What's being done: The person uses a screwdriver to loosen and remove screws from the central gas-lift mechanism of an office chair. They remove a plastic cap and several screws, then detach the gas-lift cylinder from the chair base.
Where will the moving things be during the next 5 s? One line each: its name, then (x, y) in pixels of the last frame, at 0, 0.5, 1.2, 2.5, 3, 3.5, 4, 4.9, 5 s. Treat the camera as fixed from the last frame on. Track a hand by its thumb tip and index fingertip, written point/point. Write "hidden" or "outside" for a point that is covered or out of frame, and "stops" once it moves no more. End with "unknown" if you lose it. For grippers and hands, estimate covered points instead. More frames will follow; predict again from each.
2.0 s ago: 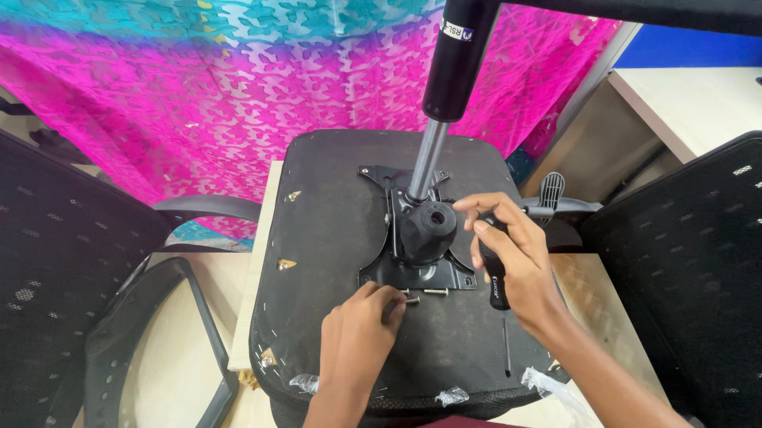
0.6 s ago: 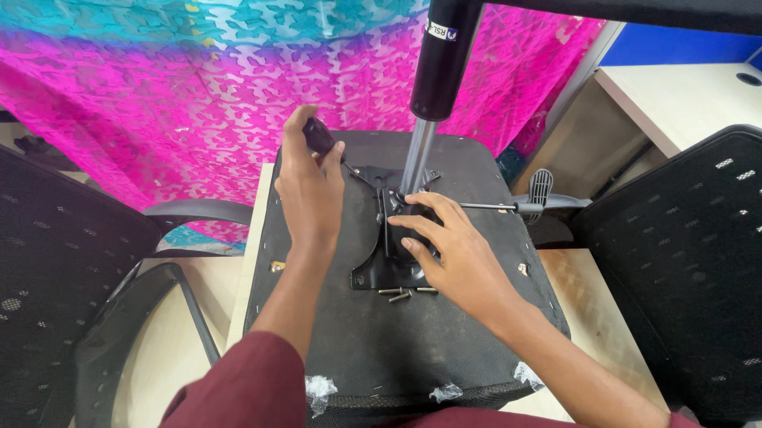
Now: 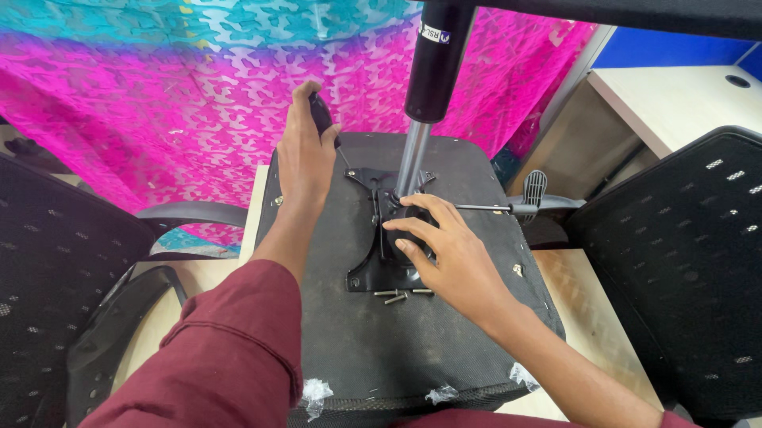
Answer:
black-handled screwdriver: (329, 130) (346, 124) (356, 126) (358, 108) (359, 115) (362, 112) (358, 129) stops
left hand: (333, 129)/(311, 86) (345, 83)/(342, 48) (375, 95)/(364, 75) (367, 81)/(370, 48) (379, 93)/(384, 68) (384, 102)/(381, 79) (370, 102)/(367, 79) (358, 84)/(354, 56) (355, 85)/(354, 53)
right hand: (400, 247)/(389, 228) (398, 247)/(389, 232) (397, 246)/(390, 233) (398, 248)/(392, 235) (396, 243)/(391, 220) (383, 217)/(400, 217) stops

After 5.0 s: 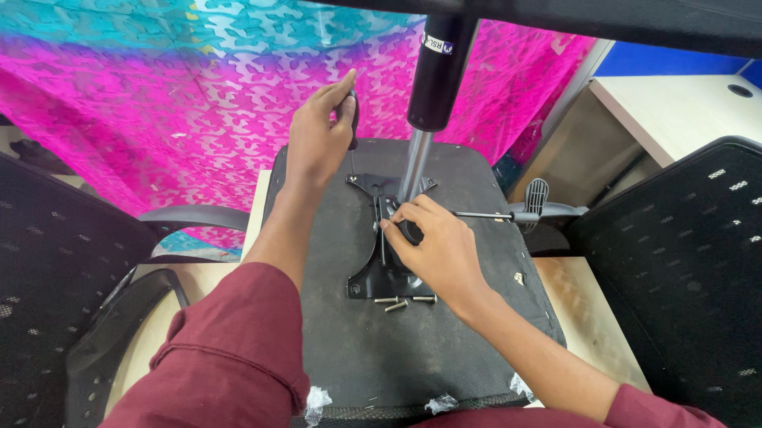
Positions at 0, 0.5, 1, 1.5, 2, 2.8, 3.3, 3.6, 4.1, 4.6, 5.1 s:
black-handled screwdriver: (354, 133) (354, 135) (351, 128) (360, 131) (359, 130) (349, 127) (354, 125) (355, 136) (359, 121) (356, 118) (365, 119)
left hand: (357, 92)/(355, 61) (362, 110)/(357, 85) (367, 92)/(367, 69) (366, 88)/(366, 63) (372, 103)/(376, 80) (368, 97)/(364, 70) (367, 99)/(365, 65) (371, 107)/(365, 84) (369, 90)/(372, 54) (374, 93)/(366, 58) (379, 98)/(370, 58)

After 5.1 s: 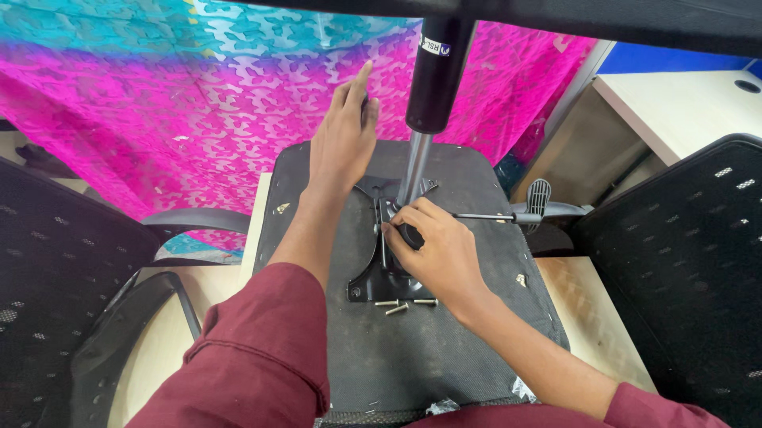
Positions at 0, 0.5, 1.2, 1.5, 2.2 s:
left hand: (377, 101)/(368, 61) (375, 90)/(373, 56) (380, 108)/(377, 74) (377, 111)/(371, 87) (376, 101)/(379, 75)

